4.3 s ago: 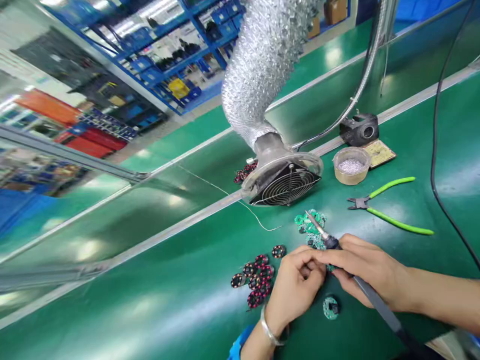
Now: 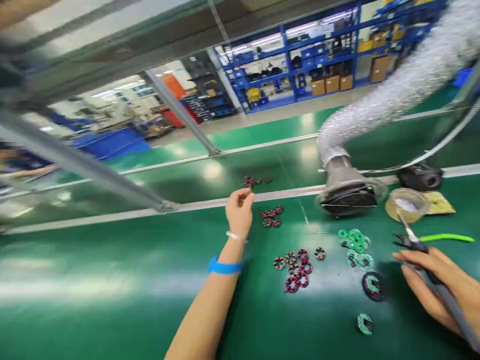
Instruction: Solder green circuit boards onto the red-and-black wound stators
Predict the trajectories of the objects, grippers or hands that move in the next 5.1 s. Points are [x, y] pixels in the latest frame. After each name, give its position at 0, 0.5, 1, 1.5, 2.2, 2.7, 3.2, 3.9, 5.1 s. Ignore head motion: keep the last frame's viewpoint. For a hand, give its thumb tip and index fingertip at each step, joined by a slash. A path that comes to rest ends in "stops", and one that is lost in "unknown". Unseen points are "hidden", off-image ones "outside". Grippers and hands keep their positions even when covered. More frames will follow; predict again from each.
soldering iron: [435, 284] [478, 270] [469, 315] [444, 333] [427, 334] [438, 333] [450, 327] [440, 259] [428, 304]
green-handled cutters: [427, 242] [427, 242] [427, 242] [427, 242] [427, 242] [427, 242] [427, 242] [421, 246] [402, 283]
left hand: [258, 190]/[258, 188] [355, 281]/[361, 280] [357, 283]/[363, 285] [359, 282]/[366, 286] [358, 282]/[366, 286] [359, 284]/[363, 284] [359, 278]/[360, 285] [364, 275]/[362, 280] [363, 277]/[363, 281]
right hand: [406, 269]/[399, 260] [447, 264]/[448, 244] [446, 309]/[429, 278] [441, 335]/[417, 324] [423, 325]/[402, 322] [430, 328]/[410, 319] [440, 321]/[419, 299] [426, 257]/[417, 248] [408, 288]/[394, 278]

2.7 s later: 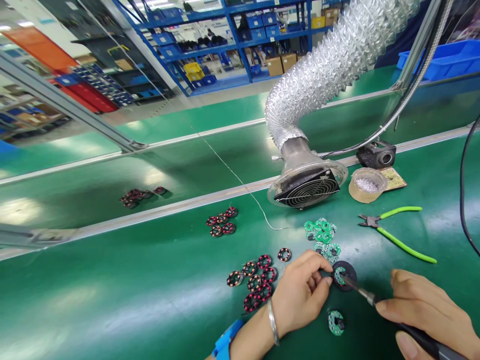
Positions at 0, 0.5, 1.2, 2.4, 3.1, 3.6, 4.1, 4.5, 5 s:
soldering iron: [407, 326] [416, 315] [398, 232] [392, 283] [429, 287] [412, 329] [407, 324] [405, 322] [429, 305]
green-handled cutters: [384, 223] [384, 223] [382, 224] [368, 268] [393, 228] stops
solder wire: [255, 199] [255, 199] [255, 199] [255, 199] [256, 196] [276, 212] [279, 213] [280, 215] [269, 198]
left hand: [328, 280]/[332, 279] [327, 274]/[329, 280] [333, 268]/[331, 274] [331, 271]/[332, 275] [283, 235]/[288, 239] [324, 286]/[332, 294] [325, 287]/[332, 294] [325, 285]/[332, 291] [325, 290]/[330, 266]
right hand: [399, 322]/[379, 318] [406, 308]/[386, 292] [387, 234]/[378, 226] [374, 272]/[361, 264] [400, 272]/[393, 255] [401, 322]/[384, 316] [400, 324]/[380, 312] [399, 319]/[380, 309] [412, 297]/[396, 282]

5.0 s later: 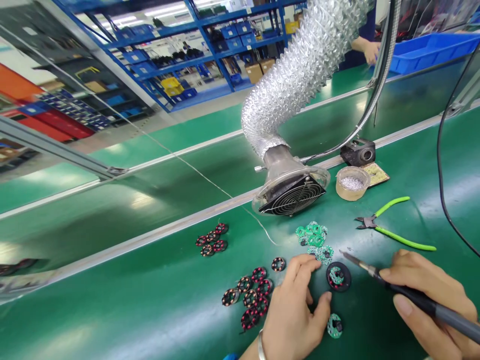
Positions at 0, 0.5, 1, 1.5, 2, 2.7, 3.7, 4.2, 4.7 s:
soldering iron: [413, 295] [365, 285] [358, 291] [358, 290] [360, 301] [406, 323] [359, 288] [405, 315] [401, 312]
left hand: [321, 294]/[324, 269] [325, 273]/[326, 275] [326, 282]/[329, 287] [324, 284]/[330, 289] [322, 284]/[329, 291] [324, 288]/[334, 285] [322, 285]/[329, 287] [325, 287]/[331, 284] [326, 288]/[331, 285]
right hand: [399, 289]/[381, 277] [346, 282]/[337, 274] [344, 286]/[326, 280] [345, 285]/[327, 279] [349, 293]/[330, 291] [394, 318]/[372, 298] [346, 281]/[324, 273] [389, 313]/[367, 293] [384, 313]/[368, 308]

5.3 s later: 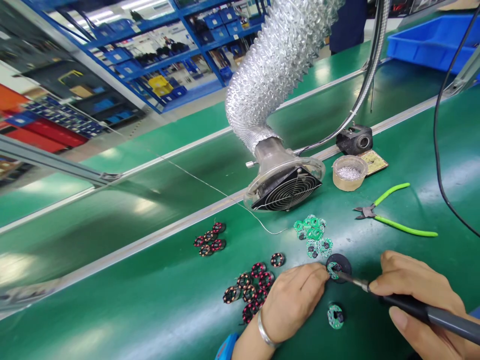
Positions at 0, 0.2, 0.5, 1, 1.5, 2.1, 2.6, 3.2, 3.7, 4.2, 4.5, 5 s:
soldering iron: [407, 304] [405, 309] [405, 314] [394, 313] [401, 308] [376, 266] [363, 268] [362, 284] [366, 280] [396, 296] [390, 299] [387, 298]
left hand: [325, 283]/[331, 277] [325, 283]/[331, 278] [323, 281]/[330, 277] [325, 281]/[331, 277] [324, 283]/[331, 277] [323, 283]/[331, 276] [335, 279]/[334, 260] [327, 276]/[329, 282] [325, 279]/[328, 288] stops
right hand: [394, 304]/[376, 300] [388, 307]/[372, 304] [386, 312]/[370, 307] [379, 308]/[363, 308] [387, 306]/[371, 304] [353, 257]/[336, 252] [347, 268]/[334, 264] [346, 275]/[330, 280] [349, 271]/[332, 274] [387, 297]/[363, 291] [375, 297]/[359, 299] [378, 299]/[360, 299]

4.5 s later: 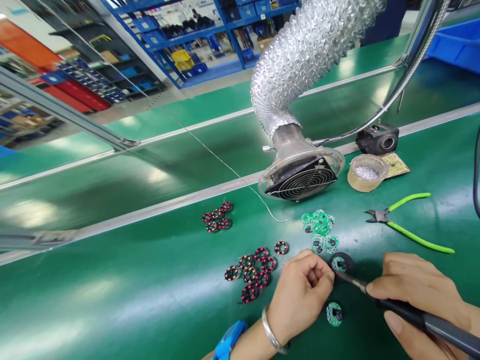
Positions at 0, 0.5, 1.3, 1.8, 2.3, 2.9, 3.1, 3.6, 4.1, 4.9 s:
soldering iron: [403, 309] [400, 307] [405, 311] [404, 314] [415, 301] [372, 274] [365, 275] [375, 273] [368, 276] [366, 266]
round green circuit board with stator: [339, 264] [338, 264] [339, 267] [338, 267] [339, 269] [340, 283] [343, 286] [347, 279] [338, 279] [342, 336]
left hand: [329, 275]/[331, 284] [328, 275]/[331, 285] [327, 274]/[331, 283] [326, 274]/[331, 283] [327, 274]/[331, 282] [327, 274]/[334, 280] [330, 276]/[333, 278] [335, 272]/[340, 273] [332, 279]/[343, 276] [311, 311]/[315, 305]
right hand: [386, 304]/[369, 303] [388, 306]/[370, 303] [386, 310]/[368, 305] [389, 309]/[370, 307] [400, 297]/[379, 286] [352, 269]/[343, 263] [350, 274]/[337, 271] [353, 273]/[345, 268] [347, 274]/[335, 268] [358, 266]/[340, 259]

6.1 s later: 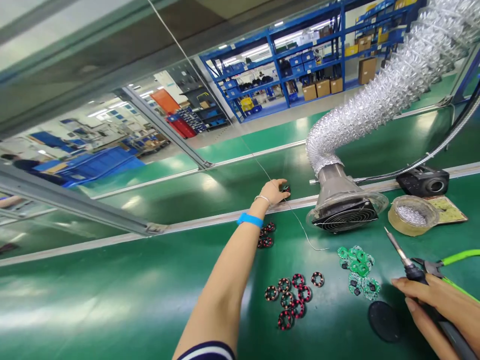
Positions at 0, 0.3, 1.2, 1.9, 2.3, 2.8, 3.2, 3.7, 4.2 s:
soldering iron: [425, 320] [427, 319] [431, 318] [421, 339] [419, 333] outside outside outside outside
green-handled cutters: [446, 270] [446, 270] [446, 270] [446, 270] [446, 270] [446, 270] [446, 270] [444, 328] [441, 338]
round green circuit board with stator: [285, 187] [285, 204] stops
red-and-black wound stator: [317, 279] [317, 279] [391, 323] stops
left hand: [290, 188]/[288, 183] [301, 261]/[297, 248] [402, 350]/[405, 322] [384, 329]/[380, 324] [390, 325]/[389, 321] [394, 345]/[391, 322] [393, 333]/[395, 335] [395, 326]/[391, 336] [392, 329]/[390, 333]

